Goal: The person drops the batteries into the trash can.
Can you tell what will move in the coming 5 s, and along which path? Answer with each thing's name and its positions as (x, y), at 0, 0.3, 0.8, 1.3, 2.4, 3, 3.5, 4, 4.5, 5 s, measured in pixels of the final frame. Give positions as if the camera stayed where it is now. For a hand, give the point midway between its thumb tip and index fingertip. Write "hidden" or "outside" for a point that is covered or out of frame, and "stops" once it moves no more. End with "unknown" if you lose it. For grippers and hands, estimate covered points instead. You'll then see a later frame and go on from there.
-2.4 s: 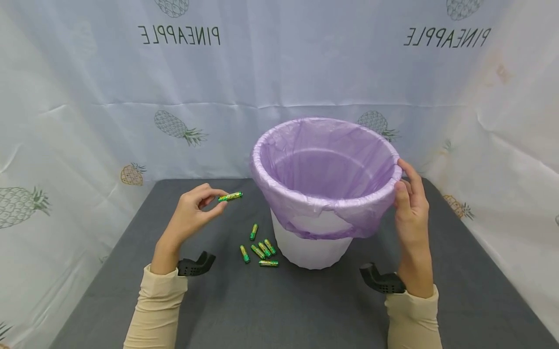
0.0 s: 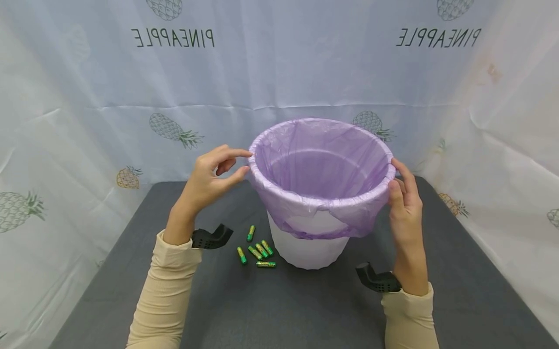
green and yellow battery: (251, 233) (251, 233) (251, 233) (251, 233) (251, 233) (251, 233) (251, 233) (251, 231) (247, 226) (243, 216)
left hand: (247, 166) (242, 171) (233, 190) (226, 205) (236, 229) (245, 233) (250, 234) (251, 235) (247, 230) (243, 220)

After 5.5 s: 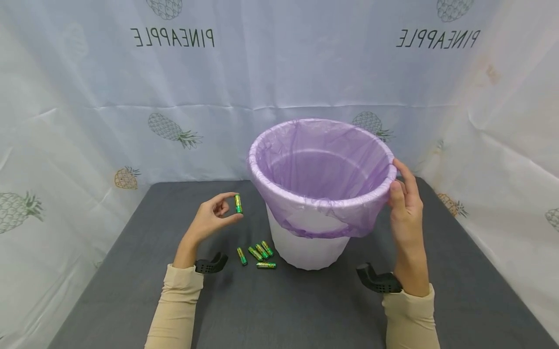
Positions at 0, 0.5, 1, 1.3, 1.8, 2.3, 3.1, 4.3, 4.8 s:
green and yellow battery: (238, 204) (234, 196) (235, 187) (235, 180) (241, 171) (258, 166) hidden hidden hidden
left hand: (238, 207) (233, 202) (235, 192) (234, 185) (242, 176) (259, 171) (265, 170) (240, 187) (239, 199)

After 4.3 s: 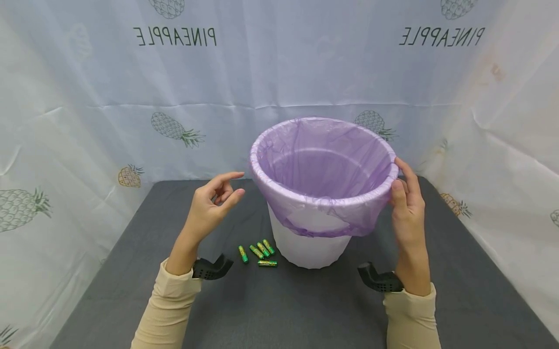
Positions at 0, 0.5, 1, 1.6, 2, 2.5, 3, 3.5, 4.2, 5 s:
left hand: (242, 186) (241, 198) (242, 210) (242, 226) (241, 236) (240, 248) (242, 254) (243, 257) (243, 257) (240, 249)

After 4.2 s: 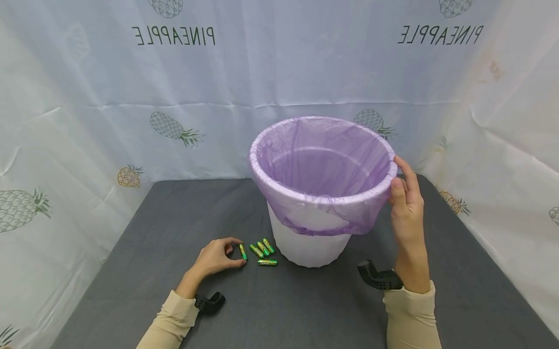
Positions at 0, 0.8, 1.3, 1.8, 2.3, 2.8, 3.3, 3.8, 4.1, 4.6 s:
green and yellow battery: (243, 252) (241, 243) (238, 232) (236, 222) (236, 213) (235, 200) (234, 186) (237, 171) (245, 166) (258, 163)
left hand: (243, 256) (240, 248) (237, 235) (236, 227) (235, 217) (234, 204) (233, 190) (235, 174) (244, 169) (256, 166)

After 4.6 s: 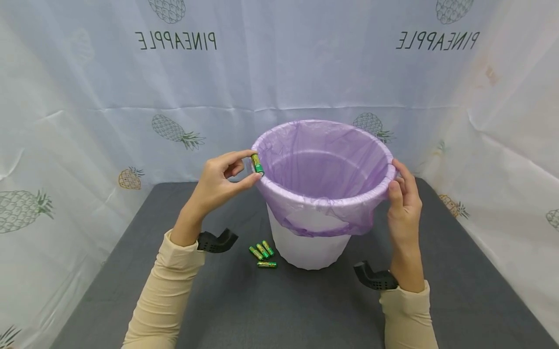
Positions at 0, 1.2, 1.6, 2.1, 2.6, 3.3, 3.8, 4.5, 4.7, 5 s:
green and yellow battery: (256, 252) (256, 252) (256, 252) (256, 252) (256, 252) (256, 252) (256, 252) (254, 250) (255, 249) (252, 241)
left hand: (256, 168) (244, 185) (243, 202) (246, 210) (244, 230) (248, 247) (250, 252) (247, 254) (248, 252) (246, 246)

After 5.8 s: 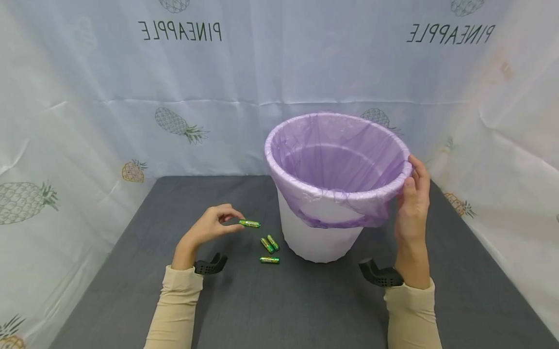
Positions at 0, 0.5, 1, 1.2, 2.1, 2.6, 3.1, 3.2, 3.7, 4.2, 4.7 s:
green and yellow battery: (250, 224) (248, 215) (245, 201) (244, 195) (244, 168) (254, 160) (271, 154) (276, 155) (281, 158) hidden hidden
left hand: (242, 229) (239, 221) (236, 206) (235, 201) (233, 174) (243, 166) (261, 159) (264, 160) (269, 161) (266, 163) (253, 185)

